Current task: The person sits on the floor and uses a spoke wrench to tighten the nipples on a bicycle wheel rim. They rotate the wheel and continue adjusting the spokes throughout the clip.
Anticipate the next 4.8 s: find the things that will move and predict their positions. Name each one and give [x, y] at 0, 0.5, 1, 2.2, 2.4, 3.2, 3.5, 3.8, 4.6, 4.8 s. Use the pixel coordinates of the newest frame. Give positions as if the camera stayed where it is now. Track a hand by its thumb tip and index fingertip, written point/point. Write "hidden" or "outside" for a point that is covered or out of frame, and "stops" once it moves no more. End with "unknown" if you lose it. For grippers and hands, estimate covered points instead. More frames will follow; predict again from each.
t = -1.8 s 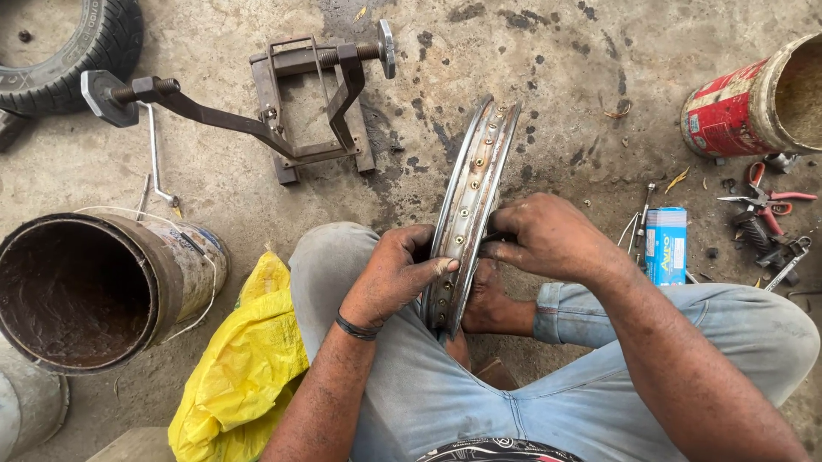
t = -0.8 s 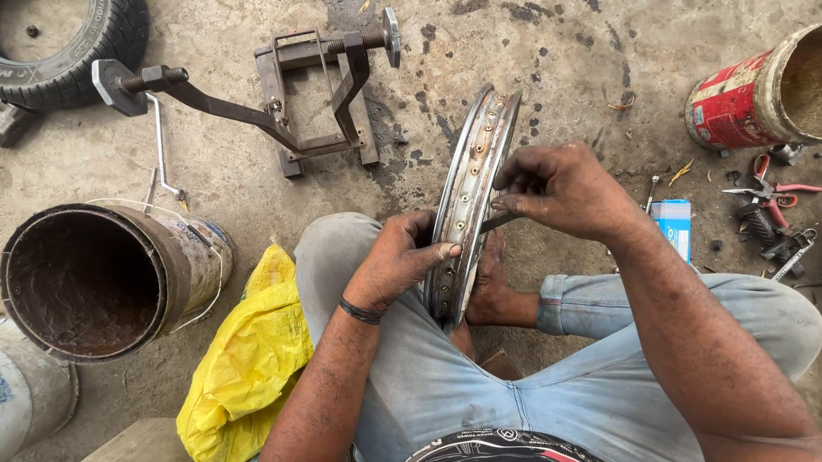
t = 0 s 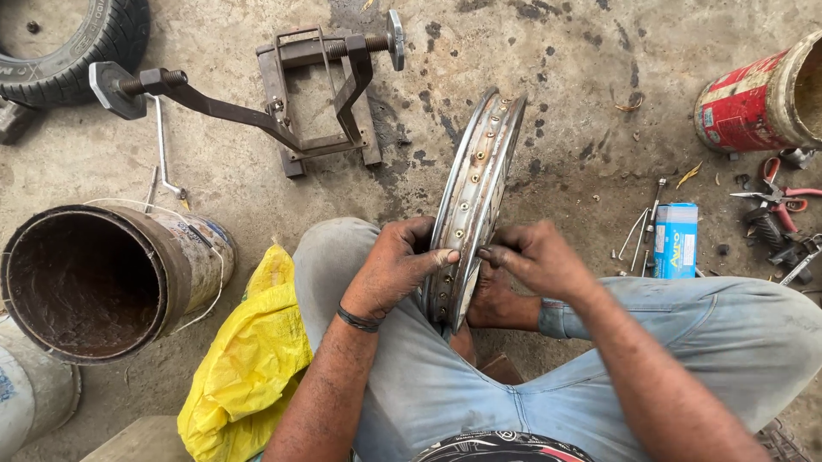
right hand: [483, 253]/[482, 255] [504, 233]/[510, 219] [486, 255]/[490, 257] [493, 248]/[494, 244] [510, 229]/[509, 218] [500, 235]/[501, 219] [508, 232]/[508, 212] [499, 244]/[508, 238] [497, 231]/[498, 220] [494, 245]/[505, 244]

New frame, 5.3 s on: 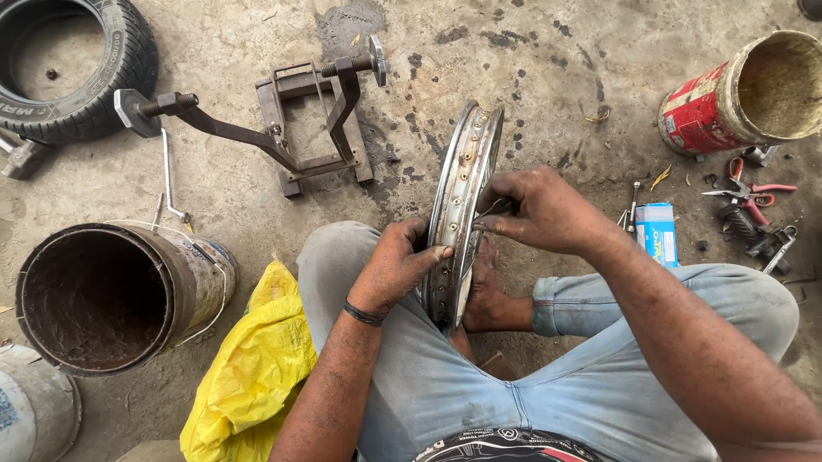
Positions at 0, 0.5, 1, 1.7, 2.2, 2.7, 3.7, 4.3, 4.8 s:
right hand: [486, 230]/[489, 216] [463, 260]/[461, 246] [480, 238]/[495, 234] [485, 220]/[489, 199] [490, 210]/[491, 200] [462, 263]/[455, 276] [456, 256]/[446, 267] [492, 232]/[500, 216] [465, 255]/[474, 259]

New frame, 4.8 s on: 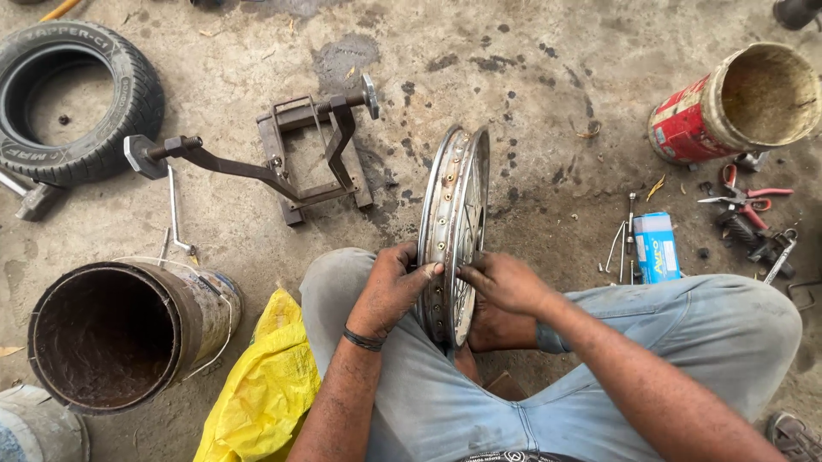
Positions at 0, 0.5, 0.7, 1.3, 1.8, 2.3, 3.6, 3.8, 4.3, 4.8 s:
chrome spoked wheel rim: [453, 237] [460, 236] [460, 244] [460, 247] [455, 255] [455, 255] [461, 241] [460, 232] [455, 241] [452, 248]
small metal spoke wrench: hidden hidden hidden [477, 237] [477, 247] [477, 255] [466, 245] stops
left hand: [441, 267]/[442, 262] [442, 277]/[444, 266] [439, 279]/[441, 270] [439, 276]/[442, 265] [440, 285]/[440, 280] [440, 275]/[440, 270] [435, 266]/[438, 258] [432, 263]/[433, 261] [427, 266]/[433, 259] [427, 274]/[429, 268]
right hand: [460, 279]/[469, 283] [462, 277]/[469, 274] [447, 296]/[443, 304] [479, 240]/[480, 227] [468, 274]/[478, 272] [473, 267]/[481, 261] [466, 258]/[472, 249] [453, 265]/[465, 266] [458, 258]/[466, 251] [448, 277]/[462, 277]

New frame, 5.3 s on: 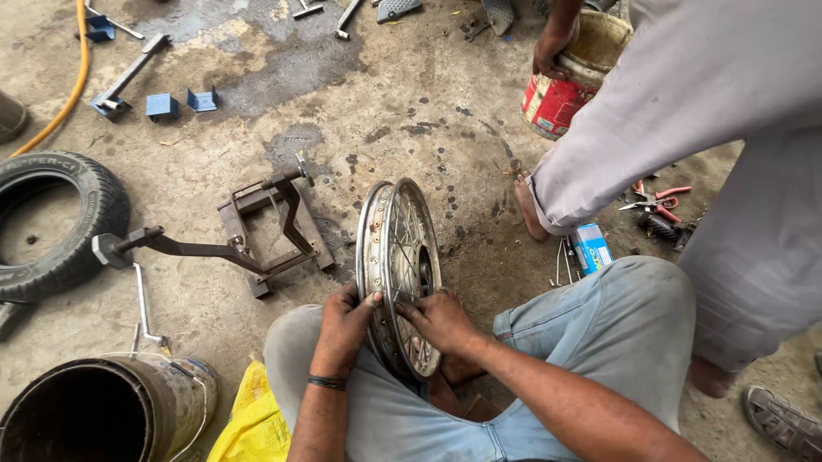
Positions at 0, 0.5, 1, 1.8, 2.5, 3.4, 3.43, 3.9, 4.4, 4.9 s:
chrome spoked wheel rim: [398, 280] [375, 261] [385, 261] [379, 264] [391, 269] [378, 271] stops
small metal spoke wrench: [414, 271] [420, 270] [405, 268] [403, 275] [401, 281] [387, 285] stops
left hand: [381, 295]/[383, 293] [354, 263]/[358, 256] [367, 279]/[375, 271] [366, 281]/[371, 268] [364, 273]/[381, 271] [342, 266]/[373, 271] stops
right hand: [403, 312]/[415, 323] [427, 270]/[432, 267] [409, 272]/[410, 265] [384, 308]/[384, 299] [395, 288]/[396, 276] [373, 280]/[379, 282] stops

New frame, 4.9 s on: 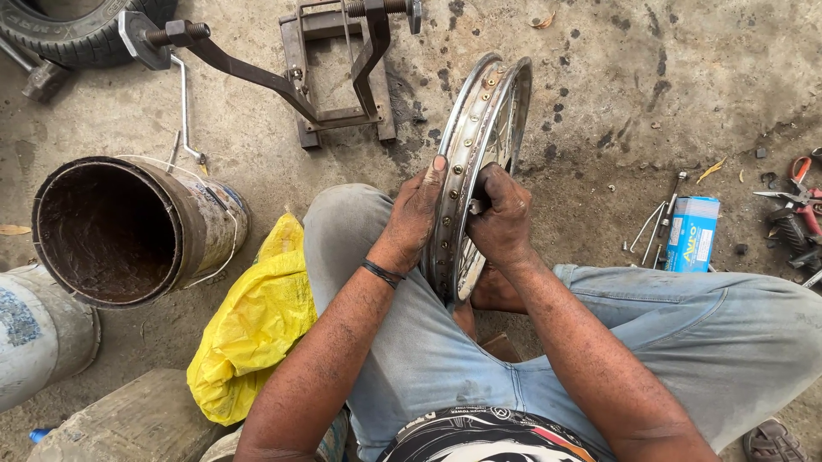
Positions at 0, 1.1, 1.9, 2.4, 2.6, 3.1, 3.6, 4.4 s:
small metal spoke wrench: [478, 201] [480, 206] [477, 206] [478, 206] [477, 204] [477, 207] [476, 201] [498, 183]
left hand: [437, 166]/[465, 180] [445, 168]/[468, 176] [437, 166]/[464, 175] [438, 167]/[465, 180] [439, 166]/[465, 185] [440, 167]/[465, 189] [439, 166]/[464, 191] [464, 188]/[470, 177]
right hand: [461, 192]/[469, 195] [467, 188]/[470, 191] [458, 188]/[465, 189] [460, 189]/[470, 195] [458, 191]/[467, 193] [460, 192]/[466, 191] [458, 189]/[465, 201] [500, 196]/[497, 186]

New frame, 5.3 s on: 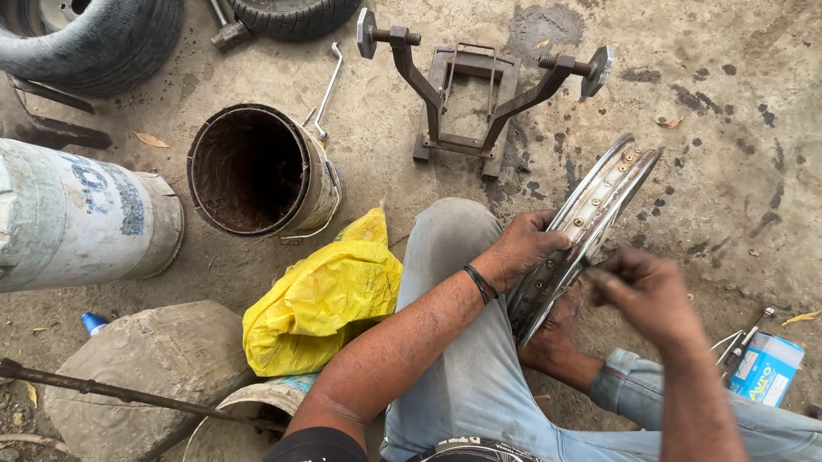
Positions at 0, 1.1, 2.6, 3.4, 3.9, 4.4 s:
small metal spoke wrench: [595, 263] hidden hidden [608, 241] [613, 234] [612, 242]
right hand: [588, 271]/[589, 276] [547, 270]/[546, 259] [554, 279]/[549, 267] [631, 261]/[634, 259] [629, 252]/[636, 243] [622, 255]/[630, 254]

